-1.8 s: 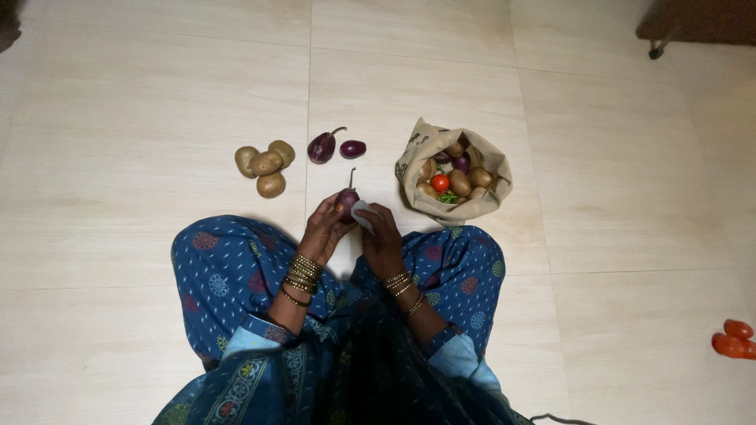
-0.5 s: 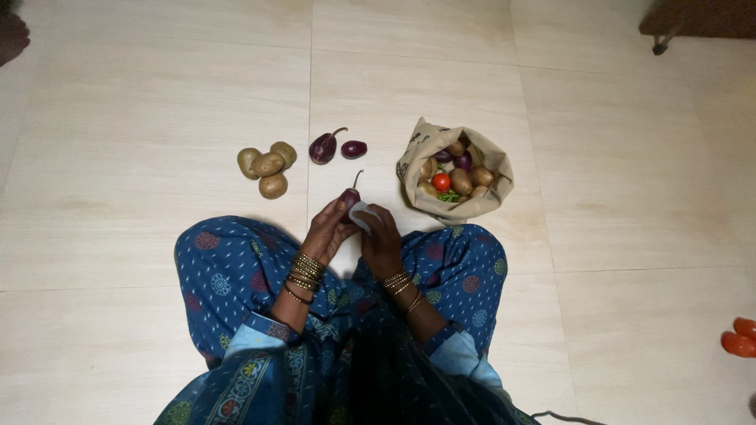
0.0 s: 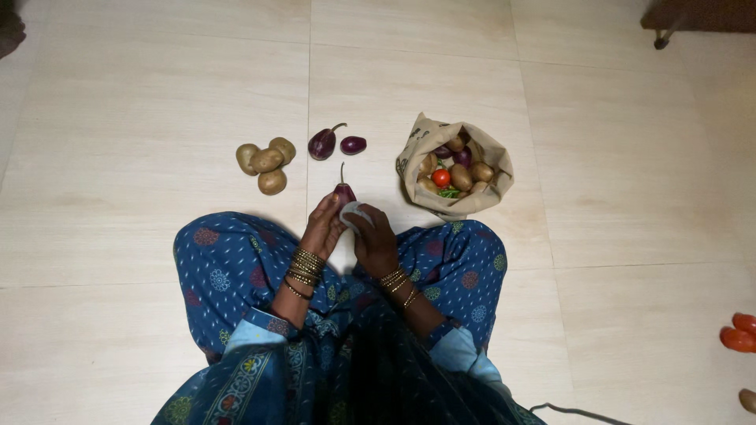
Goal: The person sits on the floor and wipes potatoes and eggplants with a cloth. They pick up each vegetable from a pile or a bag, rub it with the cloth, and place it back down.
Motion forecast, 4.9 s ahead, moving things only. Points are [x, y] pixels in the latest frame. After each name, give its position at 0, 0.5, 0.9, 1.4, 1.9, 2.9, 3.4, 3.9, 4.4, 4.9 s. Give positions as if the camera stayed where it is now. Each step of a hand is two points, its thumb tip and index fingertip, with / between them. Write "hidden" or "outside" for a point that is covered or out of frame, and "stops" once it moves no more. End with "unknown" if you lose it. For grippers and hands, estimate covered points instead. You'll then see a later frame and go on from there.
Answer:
purple eggplant with long thin stem: [343, 197] [342, 198] [348, 205] [350, 204] [356, 210] [355, 213] [344, 201] [344, 202] [350, 208] [358, 210]
small grey-blue cloth: [353, 215] [357, 213] [371, 212] [374, 211] [378, 207] [374, 210] [359, 219] [355, 221] [370, 214] [376, 212]
left hand: [336, 200]/[344, 191] [336, 200]/[342, 191] [342, 204]/[345, 197] [345, 205]/[345, 199] [355, 212]/[349, 203] [348, 211]/[357, 204] [335, 201]/[341, 196] [337, 202]/[341, 194] [344, 206]/[351, 198] [348, 207]/[355, 200]
right hand: [360, 233]/[350, 212] [361, 228]/[353, 210] [369, 216]/[368, 199] [370, 211]/[372, 195] [374, 207]/[373, 194] [370, 213]/[366, 202] [362, 229]/[355, 212] [356, 232]/[349, 216] [369, 221]/[366, 206] [373, 217]/[371, 202]

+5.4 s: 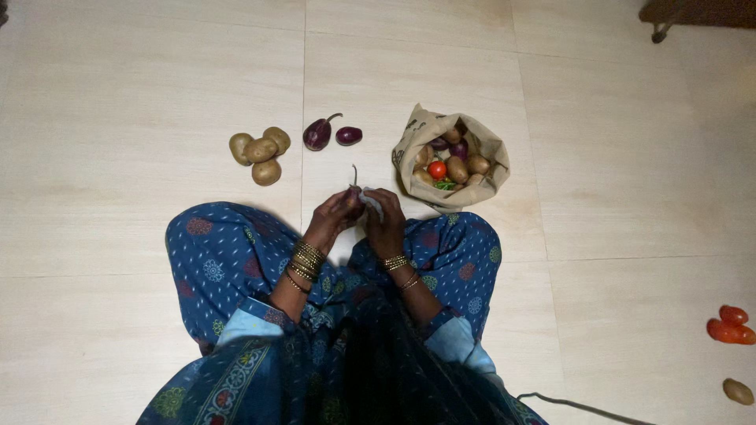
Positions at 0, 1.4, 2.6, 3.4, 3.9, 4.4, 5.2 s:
purple eggplant with long thin stem: [353, 201] [338, 197] [336, 195] [335, 150] stops
small grey-blue cloth: [371, 203] [360, 205] [373, 202] [386, 190] [466, 186] [468, 186] [436, 195]
left hand: [350, 201]/[354, 192] [330, 192]/[339, 186] [339, 187]/[329, 187] [356, 143]/[339, 137] [448, 168]/[446, 164] [448, 166]/[448, 160] [448, 55]/[501, 57]
right hand: [369, 206]/[368, 193] [360, 213]/[357, 199] [370, 200]/[371, 188] [384, 187]/[386, 176] [483, 177]/[490, 169] [484, 177]/[491, 170] [442, 180]/[447, 173]

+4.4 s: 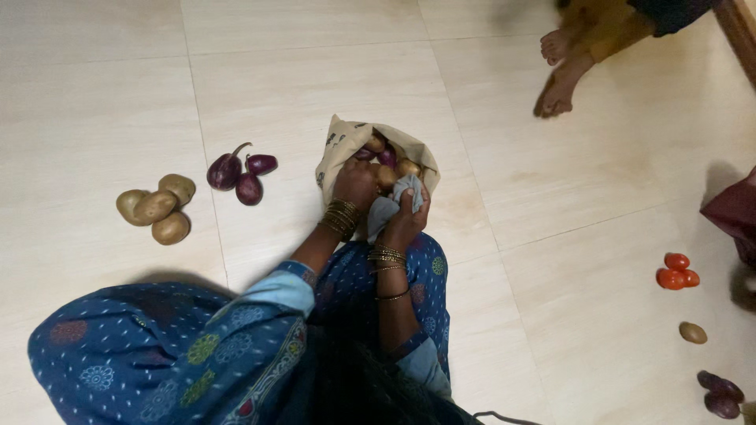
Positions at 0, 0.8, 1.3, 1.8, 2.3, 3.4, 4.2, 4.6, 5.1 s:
small grey-blue cloth: [396, 201] [366, 214] hidden hidden hidden hidden [380, 190] [381, 191] [352, 212]
oval brown potato: hidden hidden hidden hidden hidden hidden hidden [339, 177] [290, 224]
left hand: [376, 178]/[376, 170] [316, 81]/[388, 66] [297, 74]/[386, 60] [274, 84]/[357, 68] [259, 90]/[336, 69] [269, 109]/[368, 77] [352, 181]/[348, 166] [349, 189]/[348, 162] [280, 230]/[286, 207]
right hand: [410, 188]/[416, 178] [368, 198]/[373, 189] [340, 202]/[351, 195] [350, 202]/[347, 187] [350, 203]/[345, 188] [348, 202]/[347, 186] [388, 176]/[395, 166] [387, 180]/[393, 170] [353, 201]/[362, 186]

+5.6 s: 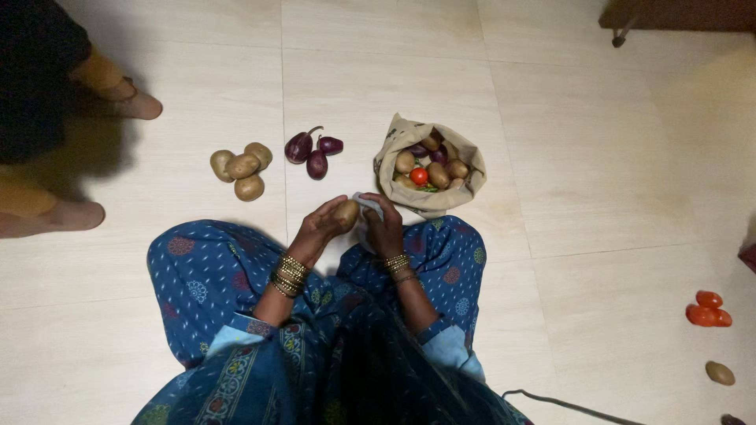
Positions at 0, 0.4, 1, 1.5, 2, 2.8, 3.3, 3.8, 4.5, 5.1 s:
small grey-blue cloth: [369, 210] [359, 204] [361, 211] [340, 216] [350, 218] [358, 214] [356, 215] [356, 214] [349, 217] [344, 214]
oval brown potato: [346, 213] [343, 212] [340, 215] [324, 208] [326, 212] [340, 220] [338, 222] [341, 223] [332, 220] [330, 210]
left hand: [342, 221]/[344, 198] [337, 212]/[341, 194] [329, 203]/[343, 199] [313, 196]/[326, 195] [313, 197]/[329, 199] [338, 210]/[346, 209] [330, 202]/[341, 209] [335, 208]/[345, 207] [324, 205]/[330, 202] [324, 208]/[325, 201]
right hand: [367, 210]/[363, 197] [357, 211]/[355, 197] [359, 211]/[357, 201] [341, 227]/[335, 212] [348, 220]/[346, 208] [357, 215]/[355, 202] [353, 216]/[352, 203] [355, 218]/[353, 204] [348, 222]/[344, 209] [347, 227]/[342, 210]

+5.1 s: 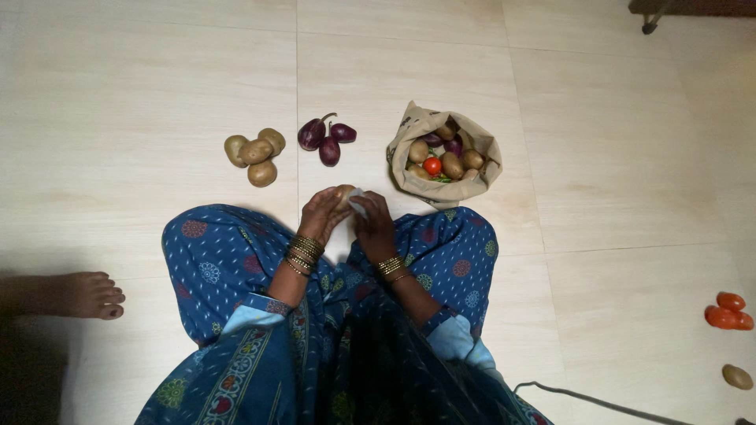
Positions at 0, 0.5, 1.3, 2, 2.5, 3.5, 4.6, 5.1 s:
small grey-blue cloth: [357, 202] [369, 202] [372, 202] [375, 195] [359, 201] [360, 196] [372, 194] [365, 195]
oval brown potato: [343, 197] [351, 208] [353, 206] [355, 212] [340, 199] [344, 202] [354, 204] [349, 208]
left hand: [336, 196]/[338, 189] [357, 213]/[355, 194] [351, 202]/[355, 195] [338, 198]/[364, 209] [324, 188]/[347, 192] [332, 187]/[353, 193] [346, 198]/[353, 193] [343, 192]/[353, 195]
right hand: [359, 215]/[354, 198] [369, 207]/[367, 193] [371, 202]/[370, 190] [374, 195]/[373, 183] [357, 217]/[357, 189] [363, 215]/[354, 194] [374, 211]/[366, 189] [370, 213]/[362, 190]

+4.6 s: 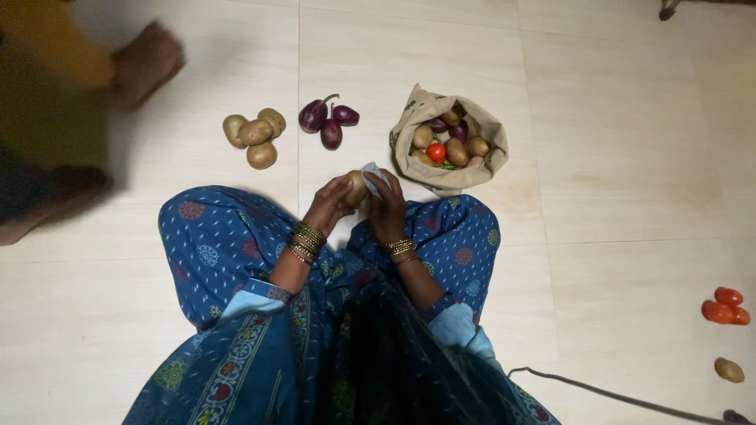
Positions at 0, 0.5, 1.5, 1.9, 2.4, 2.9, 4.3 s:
small grey-blue cloth: [373, 178] [366, 179] [359, 184] [362, 185] [352, 187] [350, 190] [362, 182]
oval brown potato: [354, 188] [350, 192] [343, 192] [343, 191] [340, 193] [339, 195] [344, 187]
left hand: [347, 182]/[354, 177] [343, 175]/[353, 179] [336, 173]/[349, 175] [341, 177]/[353, 175] [338, 177]/[349, 175] [339, 175]/[350, 175] [341, 181]/[336, 174]
right hand: [375, 196]/[368, 173] [371, 198]/[364, 174] [361, 204]/[354, 182] [365, 203]/[355, 184] [359, 209]/[347, 187] [356, 210]/[344, 188] [365, 200]/[356, 177]

